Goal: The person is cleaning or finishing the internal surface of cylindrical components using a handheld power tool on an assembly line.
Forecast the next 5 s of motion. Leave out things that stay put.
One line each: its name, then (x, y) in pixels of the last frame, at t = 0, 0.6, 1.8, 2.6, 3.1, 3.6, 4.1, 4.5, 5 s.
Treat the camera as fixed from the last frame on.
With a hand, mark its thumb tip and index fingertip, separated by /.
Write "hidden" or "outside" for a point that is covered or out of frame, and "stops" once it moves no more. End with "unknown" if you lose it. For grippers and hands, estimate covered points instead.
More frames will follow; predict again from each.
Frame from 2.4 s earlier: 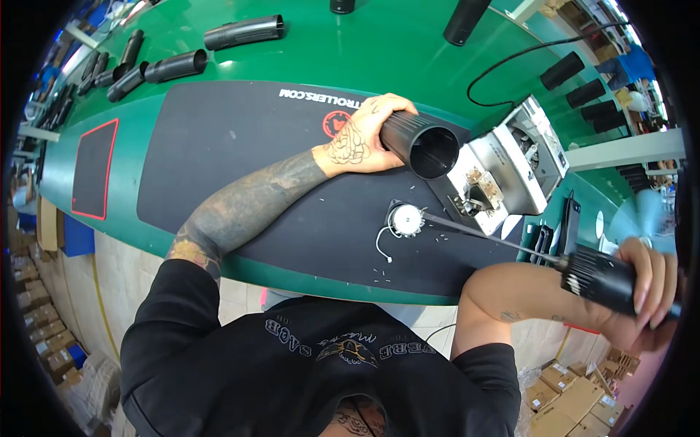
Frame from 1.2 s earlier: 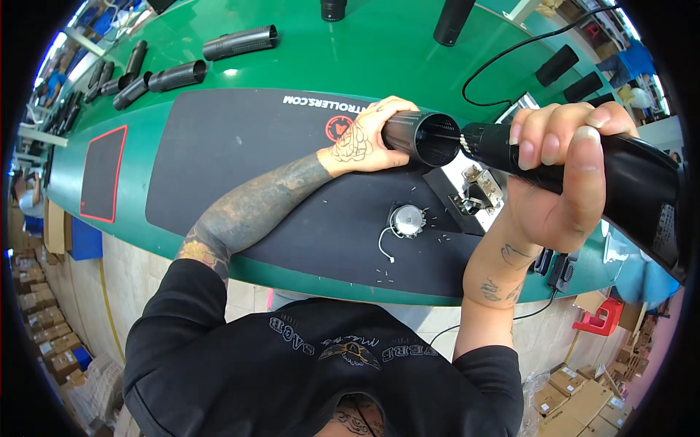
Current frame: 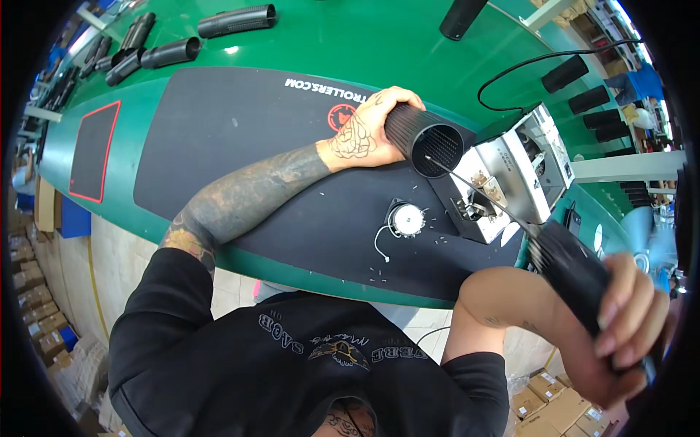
black electric screwdriver: (585, 293) (579, 220) (604, 301) (591, 245) (607, 337) (605, 311) (622, 326) (622, 277) (646, 266)
black perforated tube: (423, 139) (424, 134) (412, 133) (422, 133) (293, 32) (269, 36) outside stops
left hand: (414, 147)/(420, 109) (413, 146)/(419, 105) (410, 138)/(411, 98) (414, 137)/(415, 97) (281, 46)/(291, 16) (348, 46)/(356, 17) (442, 94)/(443, 67) (430, 58)/(418, 29) (437, 3)/outside

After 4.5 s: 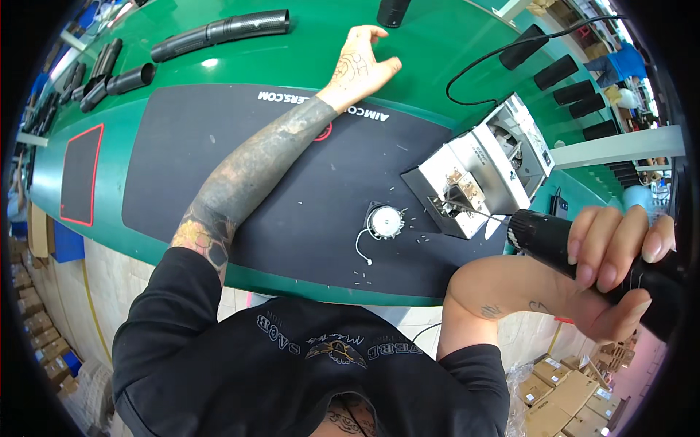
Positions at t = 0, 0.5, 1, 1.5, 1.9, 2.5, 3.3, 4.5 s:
black electric screwdriver: (596, 260) (630, 245) (617, 298) (593, 263) (571, 233) (595, 302) (584, 289) (586, 290)
black perforated tube: (393, 11) (393, 11) (409, 108) (402, 153) (404, 147) (393, 119) (397, 138) (399, 119)
left hand: (393, 61)/(380, 34) (401, 5)/outside (402, 136)/(396, 91) (395, 165)/(400, 126) (395, 163)/(400, 124) (383, 142)/(383, 99) (389, 146)/(393, 107) (385, 140)/(387, 98)

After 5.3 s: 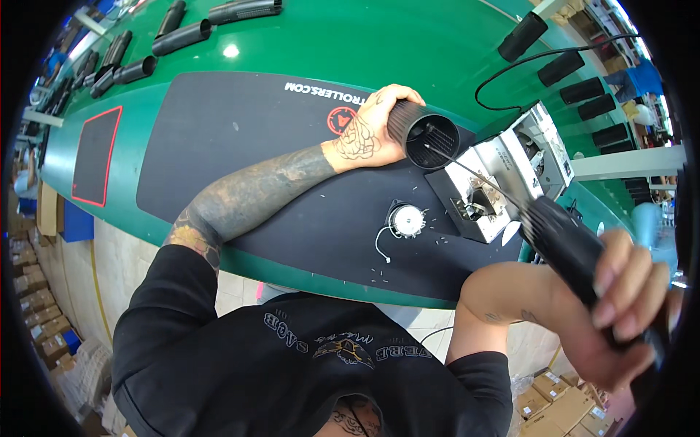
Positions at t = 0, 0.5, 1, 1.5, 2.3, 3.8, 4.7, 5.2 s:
black electric screwdriver: (591, 275) (587, 224) (601, 328) (591, 324) (593, 261) hidden hidden (607, 262)
black perforated tube: (423, 135) (429, 130) (436, 119) (426, 129) (426, 135) (368, 57) (345, 43) (345, 43)
left hand: (415, 141)/(421, 103) (418, 143)/(418, 103) (412, 136)/(414, 89) (410, 137)/(415, 101) (411, 132)/(416, 99) (339, 55)/(347, 25) (401, 97)/(406, 86) (409, 110)/(413, 99)
right hand: (622, 380)/(658, 337) (587, 210)/(616, 170) unknown

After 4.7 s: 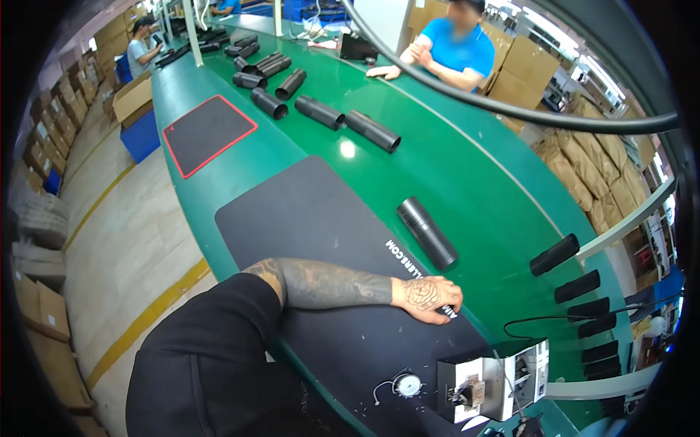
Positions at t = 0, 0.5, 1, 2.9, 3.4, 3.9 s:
left hand: (445, 317)/(454, 310) (445, 330)/(454, 324) (463, 345)/(469, 336) unknown

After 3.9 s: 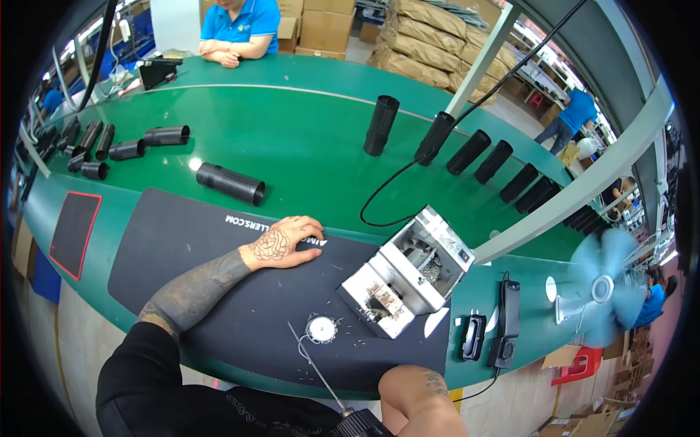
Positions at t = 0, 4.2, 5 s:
black electric screwdriver: (364, 427) (373, 422) outside

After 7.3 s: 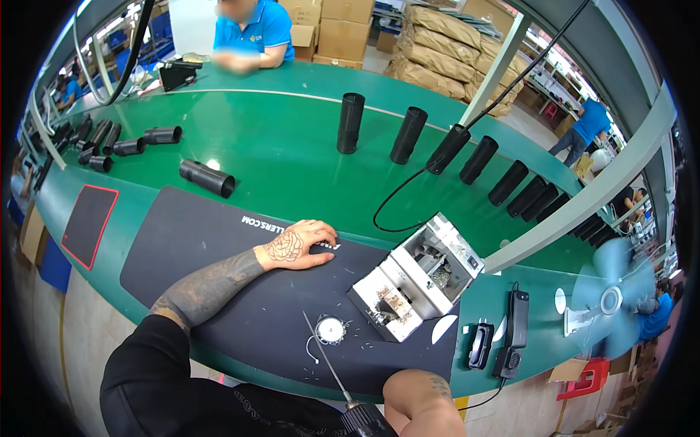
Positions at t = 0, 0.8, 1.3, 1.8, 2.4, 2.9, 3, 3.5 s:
black electric screwdriver: (367, 424) (366, 423) (379, 433) (430, 373) (349, 330) (348, 322) (356, 336) (446, 362)
right hand: outside outside outside (443, 436)/(471, 404) (338, 379)/(357, 329) (346, 355)/(376, 300) (353, 384)/(389, 314) (520, 436)/(538, 321)

